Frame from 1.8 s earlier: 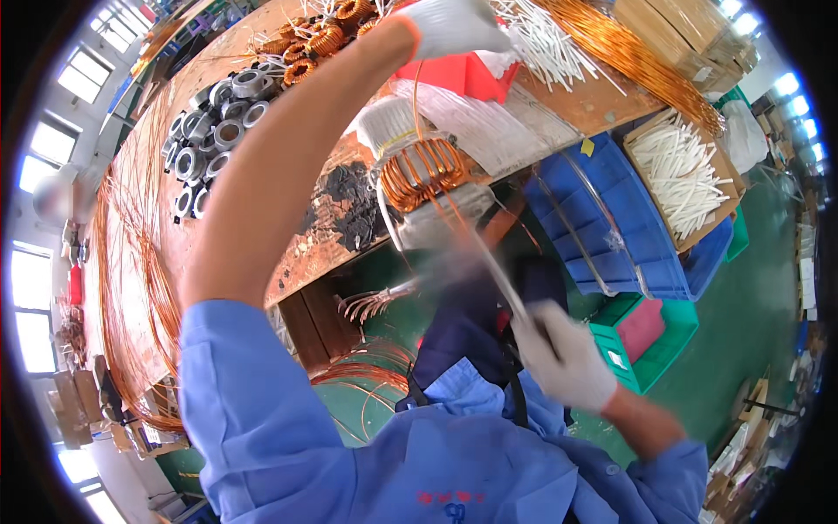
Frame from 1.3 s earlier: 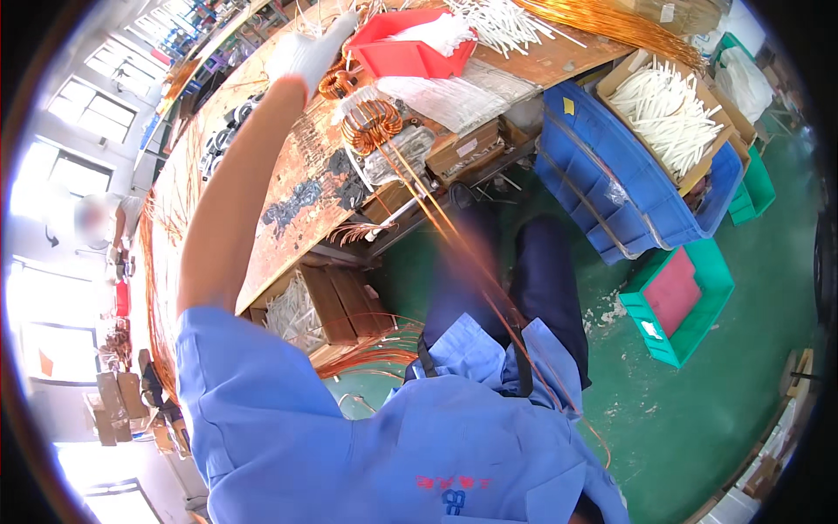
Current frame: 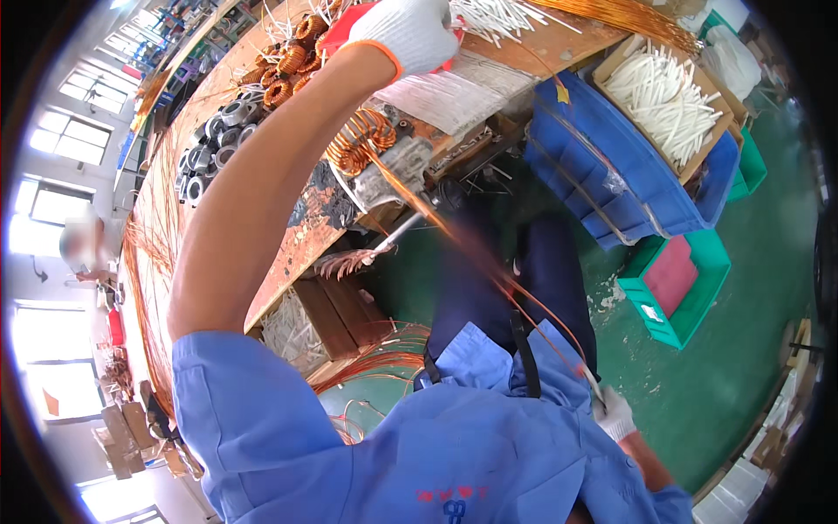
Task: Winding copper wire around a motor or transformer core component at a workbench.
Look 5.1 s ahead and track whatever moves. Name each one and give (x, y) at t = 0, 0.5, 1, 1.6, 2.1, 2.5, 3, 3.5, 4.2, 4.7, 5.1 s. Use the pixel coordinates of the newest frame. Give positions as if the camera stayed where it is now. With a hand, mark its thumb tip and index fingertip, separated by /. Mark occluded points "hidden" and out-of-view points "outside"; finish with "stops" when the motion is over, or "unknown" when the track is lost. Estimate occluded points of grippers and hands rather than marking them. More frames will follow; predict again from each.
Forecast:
winding tool with orange pulley: (593, 385) (653, 417) (382, 170) (607, 438) (677, 252) (355, 161) (606, 428) (692, 252) (372, 182) (536, 312) (357, 167)
copper winding wire: (445, 229) (491, 284) (473, 133) (464, 265) (661, 175) (583, 122) (440, 252) (334, 112) (486, 118) (329, 89) (380, 176)
left hand: (444, 33)/(429, 31) (394, 211)/(413, 184) (321, 51)/(337, 68) (401, 13)/(375, 3) (333, 25)/(339, 47) (323, 55)/(334, 75) (419, 45)/(393, 36) (356, 29)/(357, 47) (319, 44)/(329, 62) (357, 23)/(350, 48) (325, 55)/(329, 82)
right hand: (596, 404)/(600, 402) (645, 429)/(644, 436) (389, 187)/(399, 228) (608, 442)/(612, 443) (657, 295)/(652, 293) (361, 190)/(379, 229) (606, 431)/(610, 432) (668, 292)/(664, 288) (386, 242)/(407, 270) (539, 351)/(534, 363) (380, 217)/(386, 251)

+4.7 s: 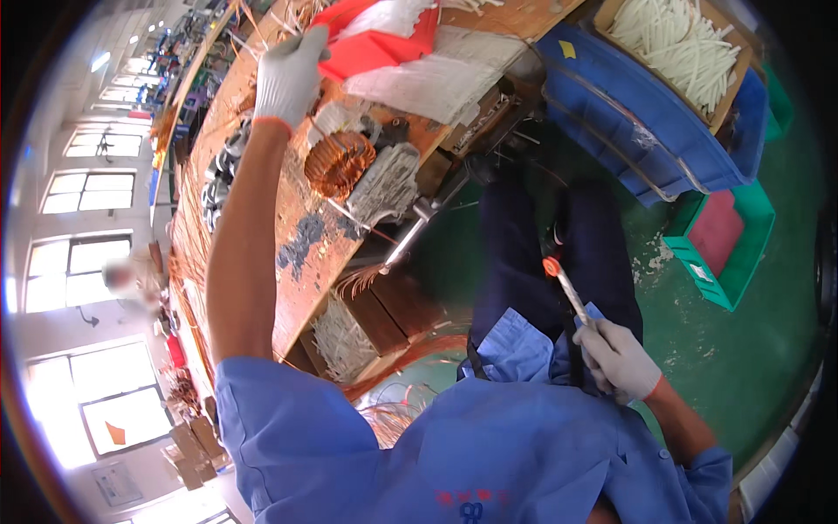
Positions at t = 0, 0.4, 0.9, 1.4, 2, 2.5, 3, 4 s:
winding tool with orange pulley: (572, 297) (354, 186) (651, 424) (715, 215) (520, 291) (674, 400) (402, 228) (720, 242)
copper winding wire: (316, 105) (390, 180) (471, 268) (736, 154) (414, 211) (483, 257) hidden hidden
left hand: (321, 33)/(325, 58) (301, 74)/(314, 97) (380, 28)/(365, 40) (330, 31)/(336, 61) (397, 72)/(379, 79) (396, 229)/(400, 158) (309, 66)/(321, 87) (446, 23)/(437, 40)
right hand: (577, 339)/(574, 350) (386, 232)/(400, 265) (656, 434)/(659, 432) (694, 278)/(689, 262) (541, 328)/(550, 327) (678, 411)/(683, 410) (432, 270)/(460, 303) (701, 279)/(697, 273)

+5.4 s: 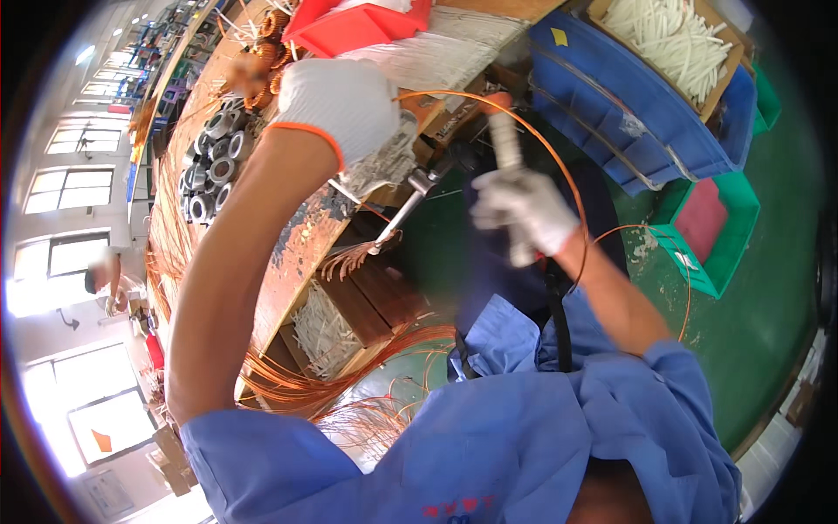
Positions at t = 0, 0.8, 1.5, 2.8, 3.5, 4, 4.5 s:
copper-wound toroidal core: hidden (363, 97) (355, 108) (331, 133) (330, 147) (324, 134) (324, 134)
winding tool with orange pulley: (505, 144) (542, 130) (411, 210) (359, 56) (547, 155) (554, 143) (518, 235)
copper winding wire: (537, 135) (474, 114) (339, 258) (328, 267) (331, 210) (448, 267) (249, 316)
metal vise handle: (403, 214) (447, 169) hidden (400, 202) (460, 145) hidden hidden
left hand: (394, 82)/(361, 82) (372, 102)/(336, 95) (358, 103)/(333, 84) (316, 152)/(297, 124) (309, 198)/(265, 196) (477, 212)/(421, 145) (231, 232)/(281, 267)
right hand: (490, 190)/(481, 188) (489, 162)/(477, 153) (409, 255)/(401, 241) (390, 63)/(414, 59) (492, 154)/(496, 159) (531, 165)/(530, 193) (536, 299)/(527, 267)

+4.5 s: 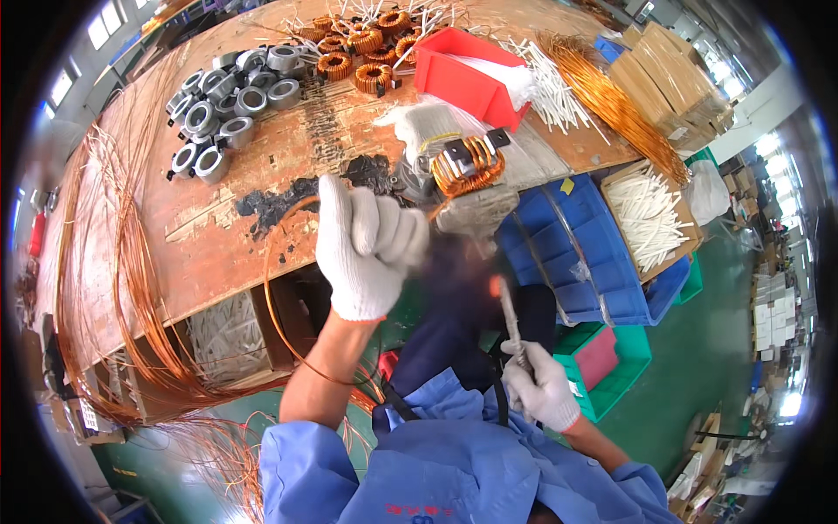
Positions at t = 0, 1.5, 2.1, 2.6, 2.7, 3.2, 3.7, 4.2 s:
winding tool with orange pulley: (509, 318) (625, 399) (448, 139) (446, 143) (446, 142) (444, 142) (510, 230) (463, 502)
copper winding wire: (268, 275) (548, 297) (510, 15) (399, 169) (383, 165) (361, 172) (424, 285) (503, 420)
left hand: (324, 168)/(355, 245) (494, 274)/(492, 260) (461, 24)/(467, 48) (322, 41)/(329, 65) (310, 50)/(318, 76) (255, 77)/(262, 111) (474, 3)/(464, 24) (303, 166)/(352, 118)
right hand: (510, 371)/(504, 345) (603, 434)/(605, 422) (508, 231)/(500, 201) (495, 229)/(481, 200) (492, 235)/(479, 200) (492, 237)/(479, 202) (542, 273)/(540, 222) (529, 516)/(501, 501)

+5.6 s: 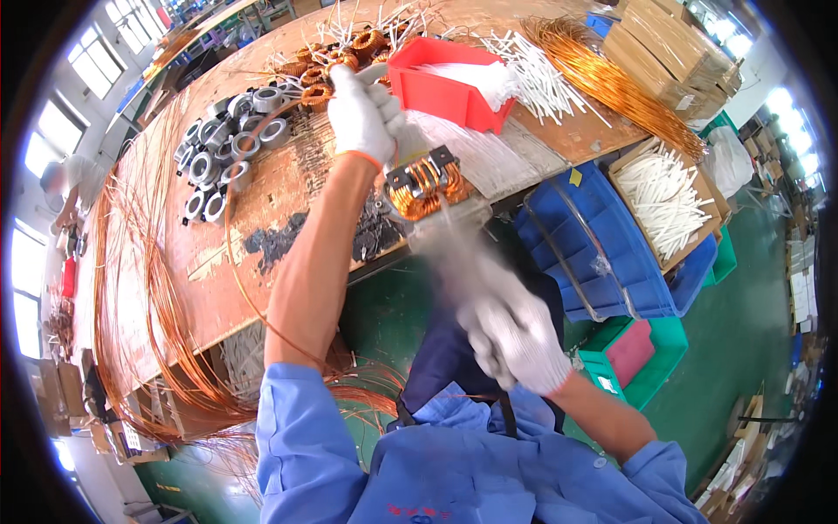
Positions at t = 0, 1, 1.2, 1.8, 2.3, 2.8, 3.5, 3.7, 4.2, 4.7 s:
winding tool with orange pulley: (452, 223) (447, 198) (524, 312) (450, 496) (464, 225) (472, 446) (575, 476) (501, 325) (552, 424) (443, 210)
copper winding wire: (233, 255) (266, 130) (464, 237) outside (307, 164) outside (572, 354) (620, 215) (587, 305) (389, 49)
left hand: (337, 67)/(389, 69) (353, 58)/(398, 70) (299, 68)/(343, 80) (354, 74)/(427, 103) (350, 51)/(388, 72) (369, 30)/(428, 57) (522, 280)/(525, 219) (516, 55)/(487, 90) (498, 172)/(488, 140) (385, 67)/(382, 102)
right hand: (486, 307)/(471, 267) (463, 254)/(439, 224) (541, 354)/(531, 307) (534, 491)/(497, 481) (491, 289)/(467, 260) (533, 454)/(501, 440) (604, 466)/(573, 474) (538, 366)/(497, 353) (599, 443)/(550, 444) (457, 243)/(412, 233)

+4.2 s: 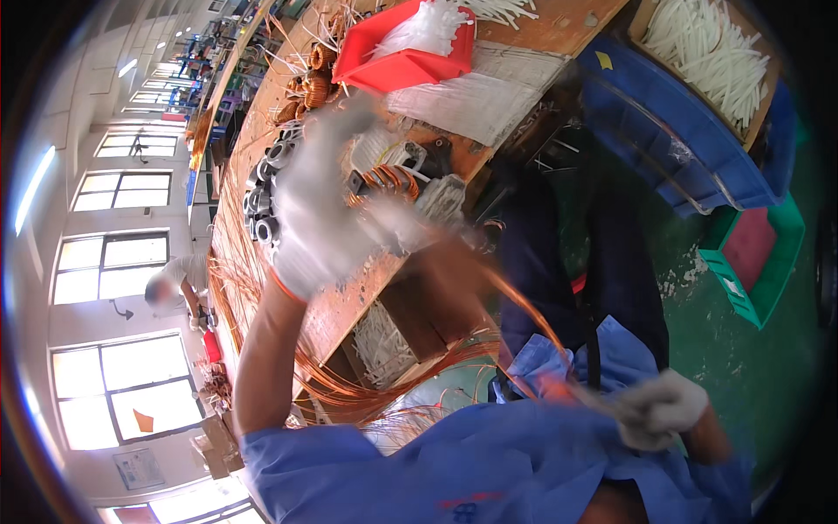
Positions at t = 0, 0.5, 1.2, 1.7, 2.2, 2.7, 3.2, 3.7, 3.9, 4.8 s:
copper-wound toroidal core: (384, 187) (384, 187) (384, 187) (384, 187) (384, 187) (394, 185) (405, 172) (414, 175) (418, 176) (397, 176)
winding tool with orange pulley: (589, 400) (393, 217) (391, 225) (522, 283) (452, 280) (502, 259) (423, 112) (455, 117) stops
copper winding wire: (524, 304) (293, 97) (316, 98) (606, 103) (353, 93) (429, 210) (492, 227) stops
left hand: (411, 164)/(394, 131) (310, 103)/(334, 126) (339, 102)/(344, 130) (451, 65)/(443, 90) (331, 123)/(345, 148) (408, 188)/(391, 132) (425, 202)/(414, 174) (438, 193)/(420, 175) (434, 188)/(419, 167) (424, 190)/(407, 165)
right hand: (644, 426)/(593, 419) (417, 244)/(394, 241) (423, 248)/(397, 245) (585, 320)/(545, 303) (468, 278)/(446, 266) (568, 300)/(530, 300) (469, 106)/(456, 85) (518, 17)/(524, 10) (535, 12)/(538, 4) (478, 169)/(494, 189)

